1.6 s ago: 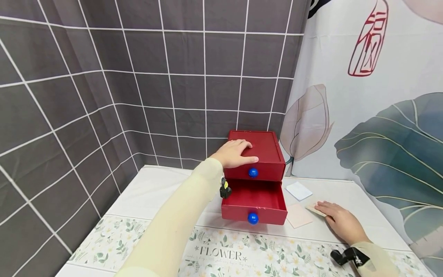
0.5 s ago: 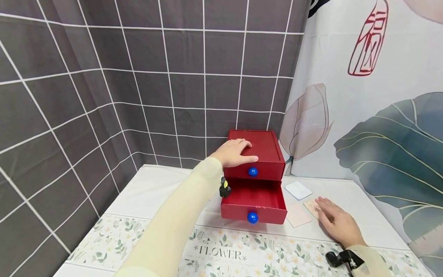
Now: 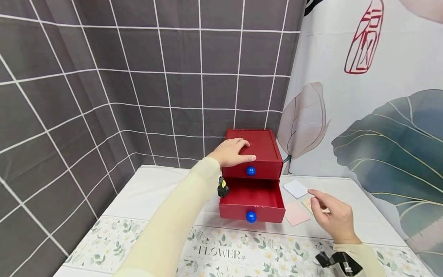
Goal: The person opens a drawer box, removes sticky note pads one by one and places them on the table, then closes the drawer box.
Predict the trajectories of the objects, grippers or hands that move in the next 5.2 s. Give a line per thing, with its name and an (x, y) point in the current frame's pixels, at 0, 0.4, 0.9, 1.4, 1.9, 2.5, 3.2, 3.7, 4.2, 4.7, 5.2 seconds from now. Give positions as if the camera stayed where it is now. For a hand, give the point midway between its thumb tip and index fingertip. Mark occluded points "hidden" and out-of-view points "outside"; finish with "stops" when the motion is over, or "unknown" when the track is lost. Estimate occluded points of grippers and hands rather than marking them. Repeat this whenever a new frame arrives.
red drawer with blue knob: (251, 203) (251, 203) (251, 203) (251, 202) (251, 198) (250, 192) (250, 185) stops
right hand: (317, 197) (267, 218) (251, 219) (251, 216) (252, 210) (249, 196) (249, 189) (249, 189) (248, 187) (246, 183) (245, 183)

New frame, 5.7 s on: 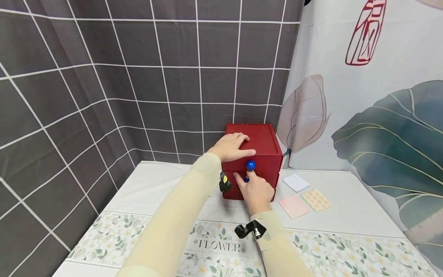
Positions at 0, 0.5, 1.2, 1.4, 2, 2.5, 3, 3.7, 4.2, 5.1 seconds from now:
red drawer with blue knob: (241, 194) (241, 194) (241, 194) (241, 194) (247, 193) (249, 194) (249, 195) (250, 202) (252, 207) (253, 212)
right hand: (244, 176) (245, 177) (254, 189) (253, 195) (249, 194) (248, 196) (250, 198) (250, 212) (252, 220) (251, 228)

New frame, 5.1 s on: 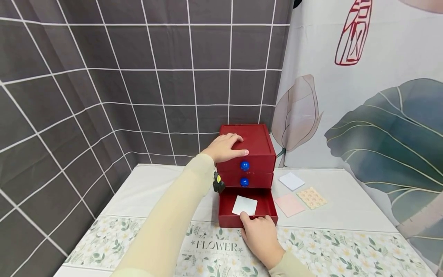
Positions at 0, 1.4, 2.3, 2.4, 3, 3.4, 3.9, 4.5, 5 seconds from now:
green sticky note pad with pale backing: (244, 205) (241, 205) (251, 197) (257, 194) (317, 192) (339, 203) (331, 217) (335, 219) (338, 221)
right hand: (247, 227) (249, 212) (259, 196) (268, 193) (328, 191) (345, 206) (337, 227) (322, 214) (273, 216)

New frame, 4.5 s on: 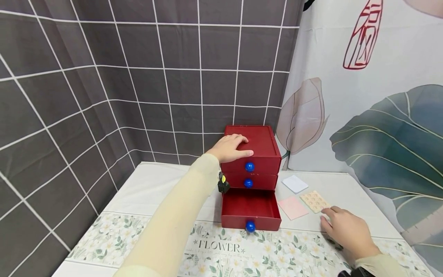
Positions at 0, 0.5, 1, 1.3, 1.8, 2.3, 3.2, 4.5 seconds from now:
red drawer with blue knob: (251, 212) (251, 212) (250, 212) (250, 210) (249, 202) (249, 198) (248, 194) (248, 194)
right hand: (326, 218) (277, 218) (250, 232) (252, 226) (251, 215) (250, 207) (248, 201) (246, 198)

